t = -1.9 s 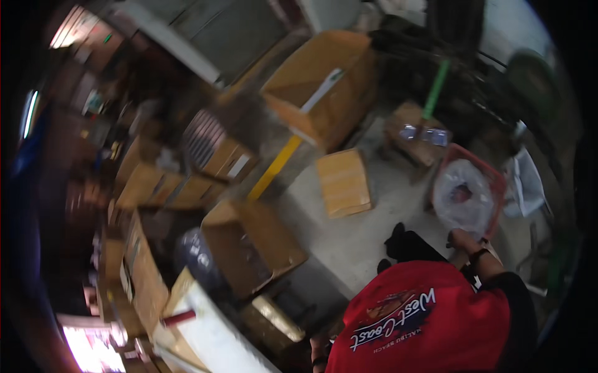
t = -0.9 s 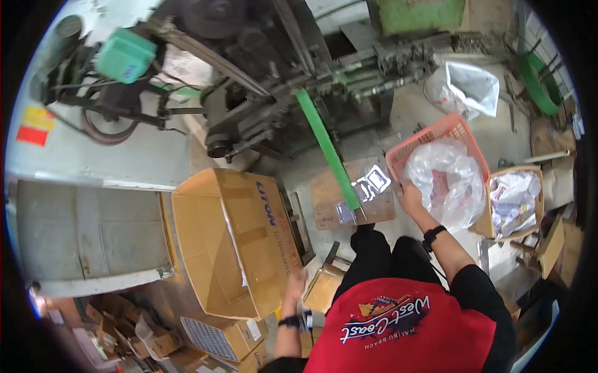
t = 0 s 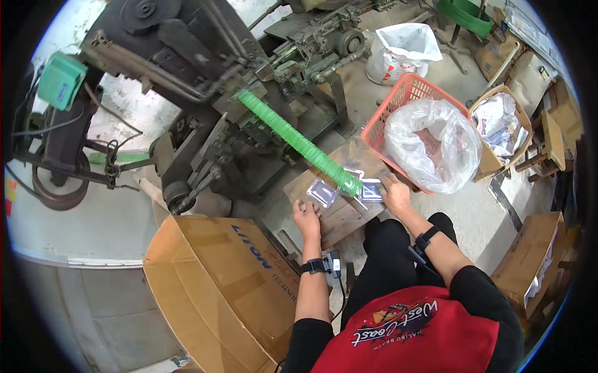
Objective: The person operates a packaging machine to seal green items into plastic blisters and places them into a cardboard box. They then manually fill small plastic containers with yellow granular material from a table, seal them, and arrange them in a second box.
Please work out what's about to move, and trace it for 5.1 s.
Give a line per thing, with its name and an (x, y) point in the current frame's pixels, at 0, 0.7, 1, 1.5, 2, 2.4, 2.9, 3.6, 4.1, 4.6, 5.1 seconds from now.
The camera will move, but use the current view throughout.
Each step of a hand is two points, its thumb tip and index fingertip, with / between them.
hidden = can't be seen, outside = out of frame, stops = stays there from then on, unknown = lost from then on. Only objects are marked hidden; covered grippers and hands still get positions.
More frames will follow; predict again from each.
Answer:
clear blister pack for green clips: hidden (362, 203) (367, 197) (367, 197) (365, 205) (373, 199) (364, 197) (361, 246) (182, 280) (255, 266) (248, 271)
left hand: (308, 203)/(304, 200) (352, 224)/(356, 221) (371, 201)/(375, 204) (367, 187)/(366, 191) (343, 203)/(363, 198) (346, 197)/(362, 184) (343, 193)/(357, 184) (350, 219)/(365, 225) (175, 270)/(183, 272) (249, 267)/(251, 265) (227, 276)/(224, 272)
right hand: (384, 191)/(381, 182) (380, 191)/(381, 185) (383, 192)/(383, 184) (385, 186)/(386, 182) (387, 191)/(379, 181) (359, 175)/(340, 167) (367, 184)/(355, 179) (398, 190)/(398, 182) (412, 172)/(402, 162) (413, 169)/(406, 159) (399, 177)/(398, 178)

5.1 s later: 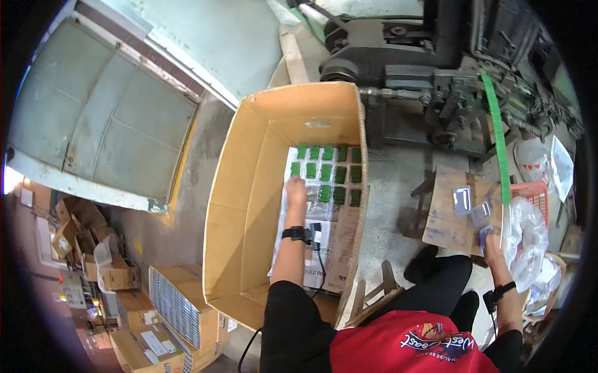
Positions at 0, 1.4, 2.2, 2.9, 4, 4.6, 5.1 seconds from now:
clear blister pack for green clips: hidden (471, 238) (495, 240) (368, 121) (311, 191) stops
left hand: (301, 182)/(301, 176) (465, 219)/(472, 234) (495, 219)/(498, 228) (352, 89)/(362, 99) (293, 180)/(290, 183) (295, 181)/(296, 183) (300, 180)/(300, 180)
right hand: (490, 242)/(488, 241) (508, 196)/(505, 175) (504, 237)/(502, 224) (491, 247)/(494, 235) (500, 243)/(500, 236) stops

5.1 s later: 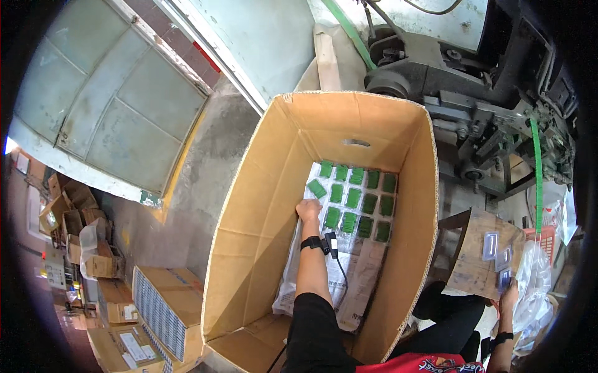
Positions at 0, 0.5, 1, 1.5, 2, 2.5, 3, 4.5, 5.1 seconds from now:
clear blister pack for green clips: hidden hidden hidden hidden hidden (517, 253) (506, 296) (514, 294) (498, 310)
left hand: (317, 199)/(316, 200) (322, 195)/(320, 199) (301, 235)/(301, 238) (295, 209)/(298, 213) unknown
right hand: (509, 285)/(510, 279) (510, 285)/(510, 282) (507, 284)/(510, 278) (498, 279)/(498, 276) (517, 268)/(519, 266) (543, 249)/(544, 240) (531, 252)/(528, 241) (521, 294)/(524, 282) (496, 335)/(496, 324)

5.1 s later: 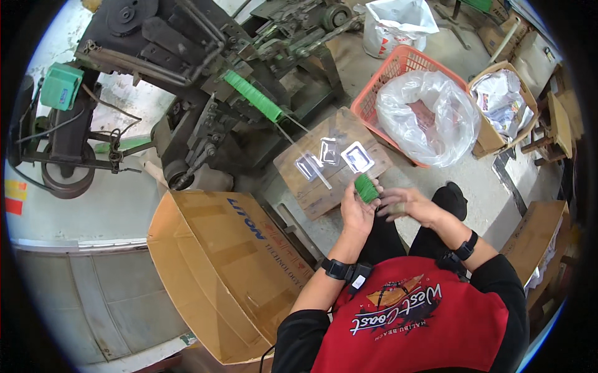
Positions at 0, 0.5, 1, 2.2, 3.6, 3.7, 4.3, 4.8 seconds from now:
clear blister pack for green clips: (366, 188) (346, 193) (194, 231) (224, 251) stops
clear blister pack for green clips: hidden hidden hidden hidden hidden hidden (334, 186) (356, 173)
left hand: (353, 181)/(364, 175) (332, 187)/(343, 181) (178, 220)/(194, 214) (240, 256)/(241, 255) (252, 185)/(265, 177) (294, 188)/(307, 182) (323, 178)/(327, 173) (325, 170)/(349, 158)
right hand: (390, 205)/(381, 197) (384, 185)/(374, 178) (379, 156)/(375, 143) (386, 140)/(385, 138) (370, 154)/(370, 148) (373, 153)/(373, 147) (331, 114)/(297, 99) (320, 125)/(308, 125)

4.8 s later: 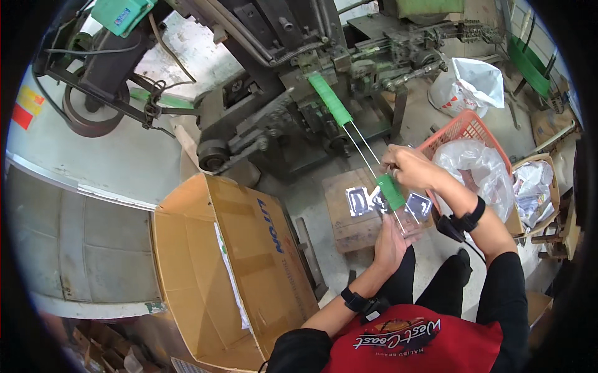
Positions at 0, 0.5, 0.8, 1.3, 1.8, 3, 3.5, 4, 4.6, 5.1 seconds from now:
clear blister pack for green clips: (404, 224) (400, 217) (414, 231) (327, 261) (214, 267) (238, 259) (227, 256) stops
clear blister pack for green clips: hidden hidden hidden hidden hidden hidden hidden hidden (354, 181) (395, 230)
left hand: (384, 214)/(406, 210) (380, 202)/(397, 199) (401, 211)/(413, 214) (321, 222)/(344, 231) (212, 263)/(218, 256) (242, 255)/(245, 264) (219, 267)/(223, 270) (190, 156)/(202, 133) (359, 174)/(354, 166) (378, 216)/(399, 214)
right hand: (395, 171)/(383, 165) (407, 202)/(396, 194) (420, 218)/(414, 208) (429, 206)/(429, 191) (433, 198)/(432, 186) (431, 201)/(428, 197) (421, 209)/(422, 208) (417, 208)/(419, 199) (394, 168)/(386, 152) (377, 155)/(363, 148)

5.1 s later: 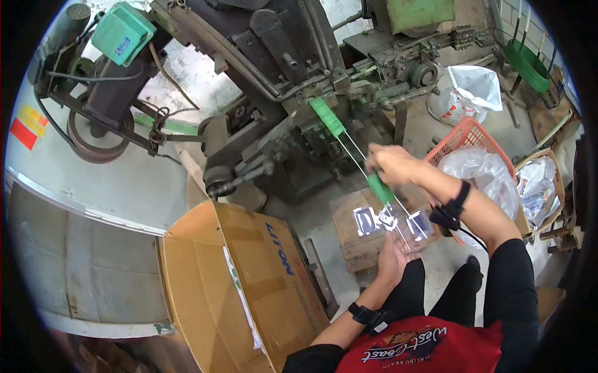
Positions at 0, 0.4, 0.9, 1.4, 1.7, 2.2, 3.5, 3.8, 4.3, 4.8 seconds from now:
clear blister pack for green clips: (404, 244) (407, 232) (427, 262) (222, 238) (235, 283) (264, 275) hidden hidden hidden hidden
clear blister pack for green clips: hidden hidden hidden hidden hidden hidden (408, 185) (357, 238) (413, 246) (416, 249)
stack of green clips: hidden hidden hidden hidden hidden hidden (341, 131) (341, 131) (384, 192) (392, 203)
left hand: (386, 231)/(406, 229) (386, 224)/(403, 219) (423, 244)/(434, 249) (200, 233)/(215, 228) (226, 285)/(229, 283) (268, 288)/(269, 288) (402, 176)/(407, 168) (342, 226)/(363, 220) (394, 238)/(411, 233) (397, 240)/(417, 234)
right hand: (383, 172)/(369, 166) (407, 213)/(401, 207) (443, 234)/(436, 220) (433, 221)/(433, 210) (436, 214)/(435, 208) (454, 205)/(454, 202) (419, 191)/(418, 194) (389, 144)/(359, 124) (387, 167)/(377, 166) (389, 178)/(382, 170)

